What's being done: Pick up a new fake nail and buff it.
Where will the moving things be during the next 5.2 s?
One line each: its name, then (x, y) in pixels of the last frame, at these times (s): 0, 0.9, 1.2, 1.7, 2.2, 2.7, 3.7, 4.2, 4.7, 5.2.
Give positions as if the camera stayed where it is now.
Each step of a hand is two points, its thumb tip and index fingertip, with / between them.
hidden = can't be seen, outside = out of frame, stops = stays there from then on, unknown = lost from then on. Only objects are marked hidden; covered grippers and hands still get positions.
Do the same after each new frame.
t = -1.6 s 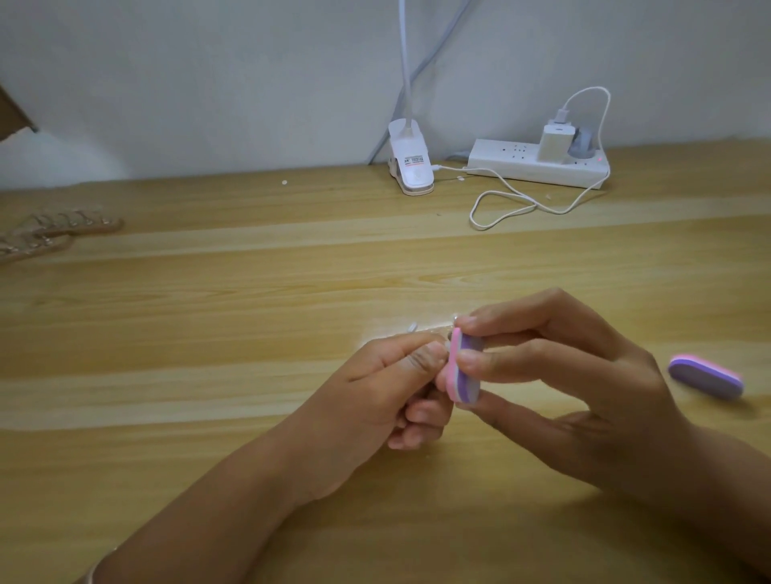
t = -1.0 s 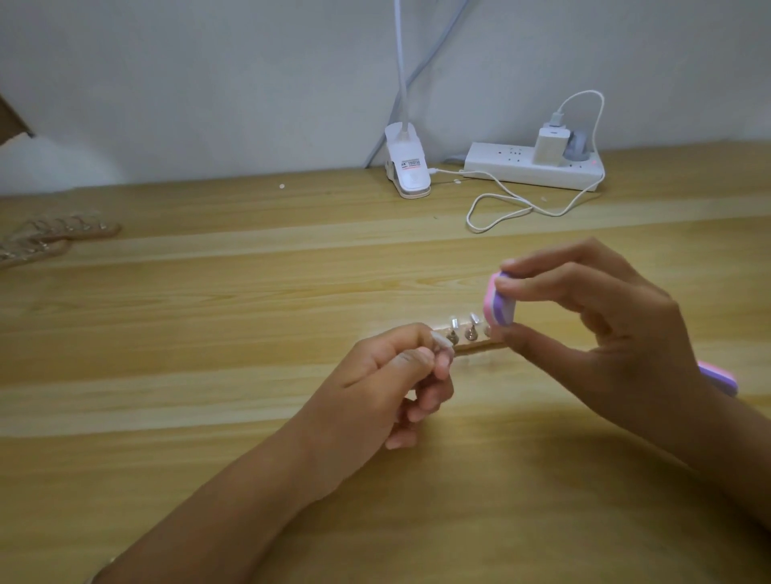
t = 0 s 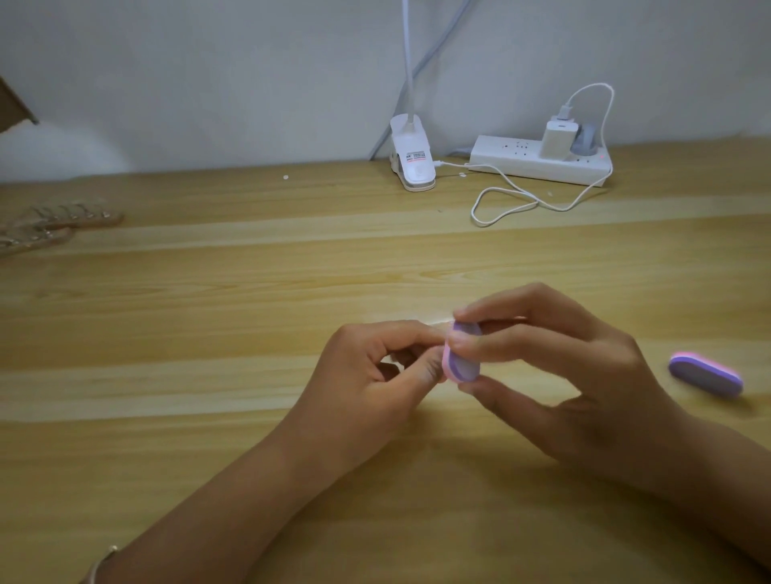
pink and purple nail buffer: (461, 352) (450, 356) (449, 356) (461, 345) (469, 334) (475, 327) (463, 349) (469, 346) (477, 333) (519, 295)
fake nail on a metal stand: hidden hidden hidden (440, 341) (446, 332) (456, 334) (443, 349) (444, 347) (446, 346) (401, 286)
left hand: (453, 351)/(479, 350) (454, 353)/(464, 334) (452, 349)/(466, 337) (451, 348)/(463, 340) (451, 341)/(465, 338) (449, 340)/(482, 339) (437, 350)/(460, 387) (435, 350)/(442, 389) (438, 348)/(439, 385) (402, 292)/(417, 297)
right hand: (470, 366)/(459, 339) (459, 369)/(448, 342) (455, 365)/(446, 343) (466, 354)/(458, 330) (474, 347)/(466, 322) (481, 352)/(477, 316) (462, 368)/(468, 345) (473, 360)/(470, 345) (482, 346)/(477, 328) (506, 313)/(515, 285)

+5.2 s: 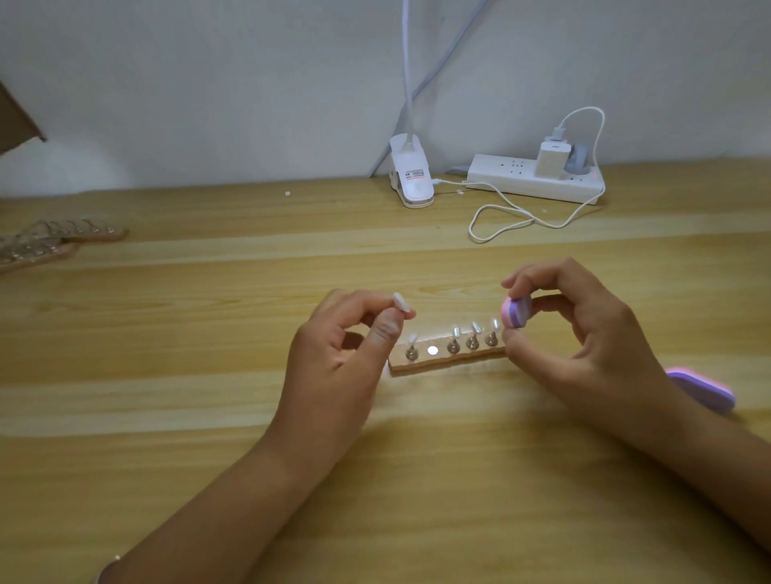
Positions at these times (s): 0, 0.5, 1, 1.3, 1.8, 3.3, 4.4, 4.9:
pink and purple nail buffer: (516, 312) (461, 347) (461, 354) (476, 339) (489, 310) (494, 310) (482, 349) (473, 358)
fake nail on a metal stand: (401, 303) (441, 345) (443, 340) (444, 336) (435, 339) (418, 359) hidden hidden
fake nail on a metal stand: (454, 338) (454, 338) (454, 338) (454, 338) (454, 338) (456, 350) (464, 360) (458, 361)
left hand: (402, 310)/(417, 314) (451, 359)/(460, 347) (449, 356)/(454, 347) (447, 350)/(451, 343) (447, 339)/(451, 339) (455, 352)/(456, 345) (455, 365)/(468, 354) (450, 368)/(469, 349)
right hand: (504, 329)/(512, 302) (475, 353)/(459, 328) (475, 360)/(463, 341) (482, 346)/(474, 329) (489, 327)/(485, 302) (489, 327)/(493, 306) (496, 353)/(483, 326) (483, 364)/(471, 344)

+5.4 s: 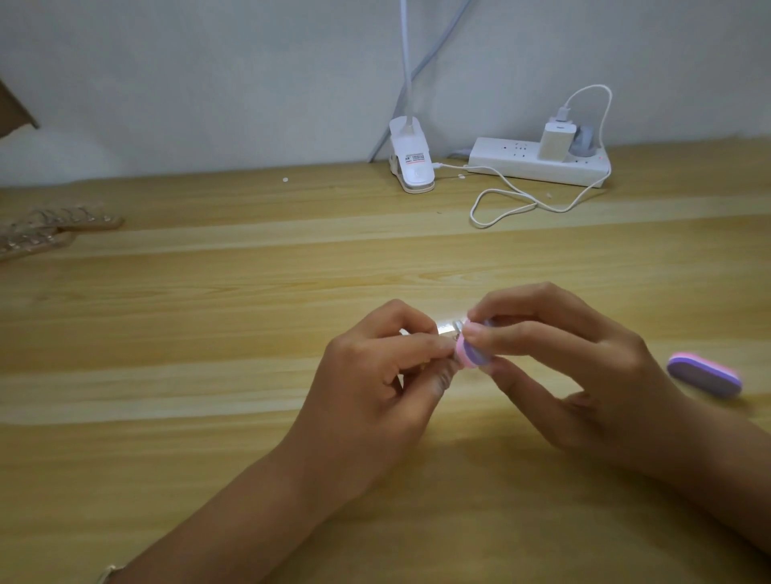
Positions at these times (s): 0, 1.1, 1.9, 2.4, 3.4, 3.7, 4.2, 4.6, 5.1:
pink and purple nail buffer: (473, 348) (464, 367) (468, 360) (482, 338) (466, 354) (469, 348) (521, 286) (485, 347) (537, 338)
right hand: (487, 349)/(469, 334) (463, 374)/(458, 356) (468, 369)/(463, 353) (483, 354)/(479, 332) (467, 365)/(465, 353) (468, 359)/(467, 349) (520, 301)/(516, 274) (485, 354)/(467, 333) (483, 357)/(490, 339)

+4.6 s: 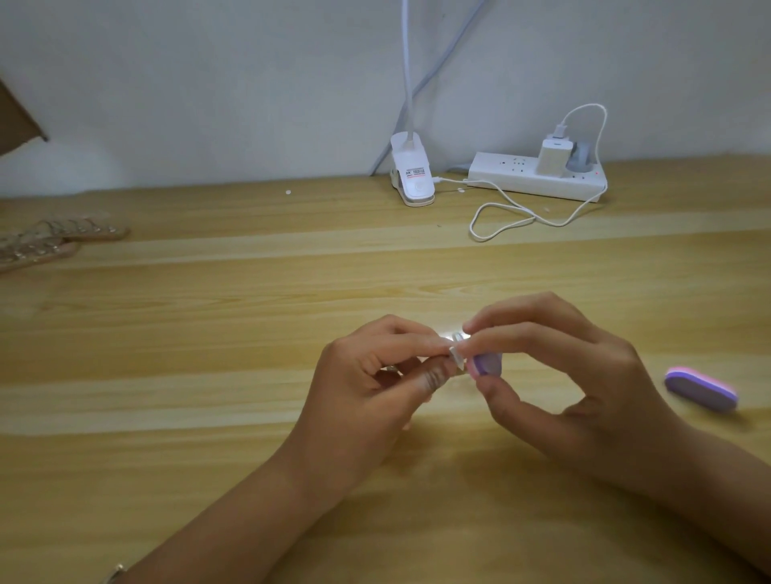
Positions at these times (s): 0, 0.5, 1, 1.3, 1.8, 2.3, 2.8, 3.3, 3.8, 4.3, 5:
pink and purple nail buffer: (484, 361) (535, 354) (542, 369) (545, 373) (545, 355) (496, 336) (472, 373) (473, 360) (478, 377) (485, 370) (483, 368)
left hand: (453, 368)/(468, 351) (465, 366)/(474, 352) (464, 376)/(477, 366) (463, 374)/(482, 366) (459, 367)/(473, 361) (456, 373)/(470, 370) (457, 377)/(484, 368) (454, 372)/(478, 359) (462, 375)/(475, 365) (463, 375)/(480, 369) (466, 368)/(481, 364)
right hand: (484, 369)/(466, 347) (482, 371)/(489, 354) (473, 374)/(464, 347) (468, 382)/(475, 367) (476, 370)/(470, 346) (487, 341)/(466, 318) (479, 382)/(473, 348) (476, 354)/(464, 357) (492, 373)/(494, 372) (495, 366)/(505, 363) (502, 356)/(503, 362)

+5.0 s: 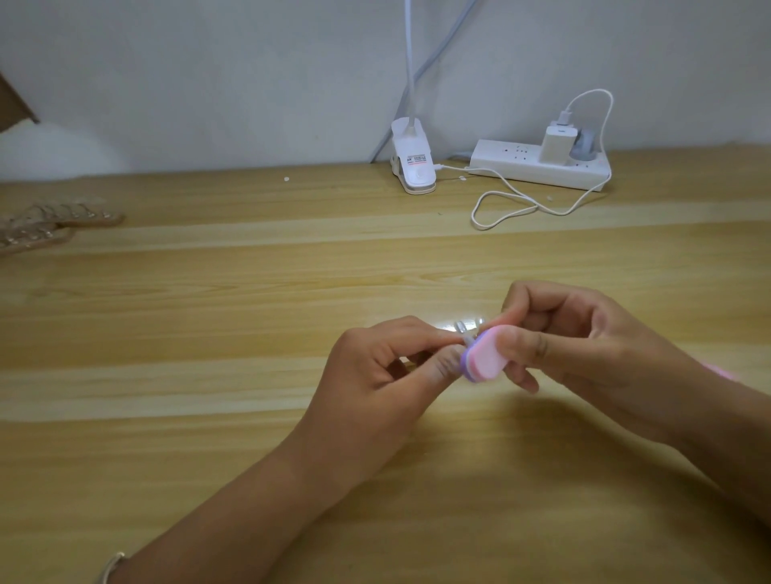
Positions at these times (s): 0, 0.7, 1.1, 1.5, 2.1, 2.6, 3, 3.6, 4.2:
pink and purple nail buffer: (487, 354) (516, 305) (490, 350) (490, 366) (491, 377) (484, 389) (517, 354) (552, 340) (564, 355)
fake nail on a metal stand: (466, 342) (463, 333) (465, 341) (468, 349) (472, 362) (472, 358) (472, 354) stops
left hand: (468, 354)/(484, 350) (460, 346)/(477, 347) (471, 362)/(493, 369) (469, 370)/(492, 394) (468, 368)/(479, 408) (474, 369)/(481, 409) (464, 359)/(483, 394) (466, 355)/(487, 391) (464, 355)/(487, 387)
right hand: (506, 343)/(507, 348) (542, 298)/(547, 311) (508, 329)/(513, 339) (515, 352)/(506, 351) (507, 360)/(510, 364) (499, 373)/(507, 370) (530, 337)/(525, 335) (511, 349)/(486, 353) (481, 361)/(484, 348)

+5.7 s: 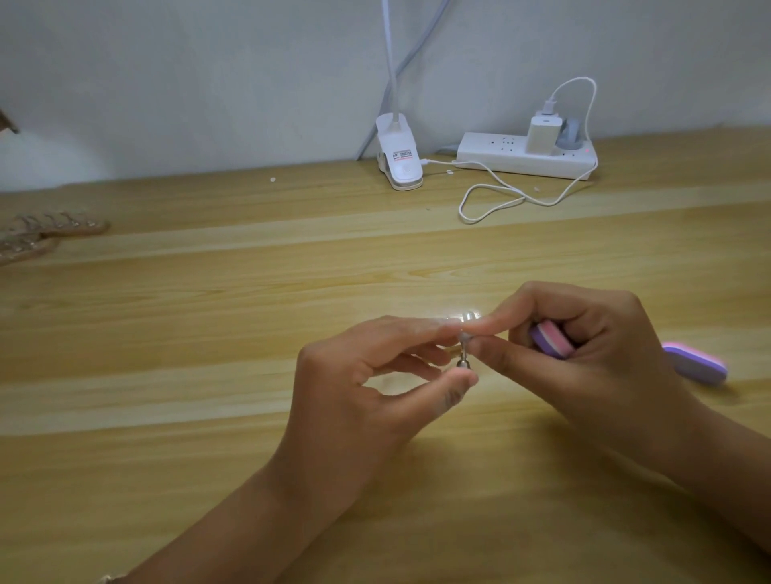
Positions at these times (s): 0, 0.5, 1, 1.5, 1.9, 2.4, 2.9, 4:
pink and purple nail buffer: (552, 338) (511, 314) (498, 308) (477, 323) (478, 322) (472, 308) (478, 308) (483, 306)
fake nail on a metal stand: (464, 347) (450, 358) (454, 326) (459, 329) (455, 328) (451, 324) stops
left hand: (471, 373)/(466, 315) (466, 385)/(452, 344) (459, 353)/(460, 320) (453, 343)/(466, 306) (450, 344)/(462, 309) (443, 332)/(467, 305) (443, 328)/(466, 306) (436, 331)/(460, 319)
right hand: (468, 349)/(471, 341) (518, 328)/(471, 308) (492, 315)/(458, 261) (471, 332)/(433, 272) (467, 338)/(450, 267) (477, 322)/(475, 278) (490, 310)/(484, 299) (493, 307)/(491, 301)

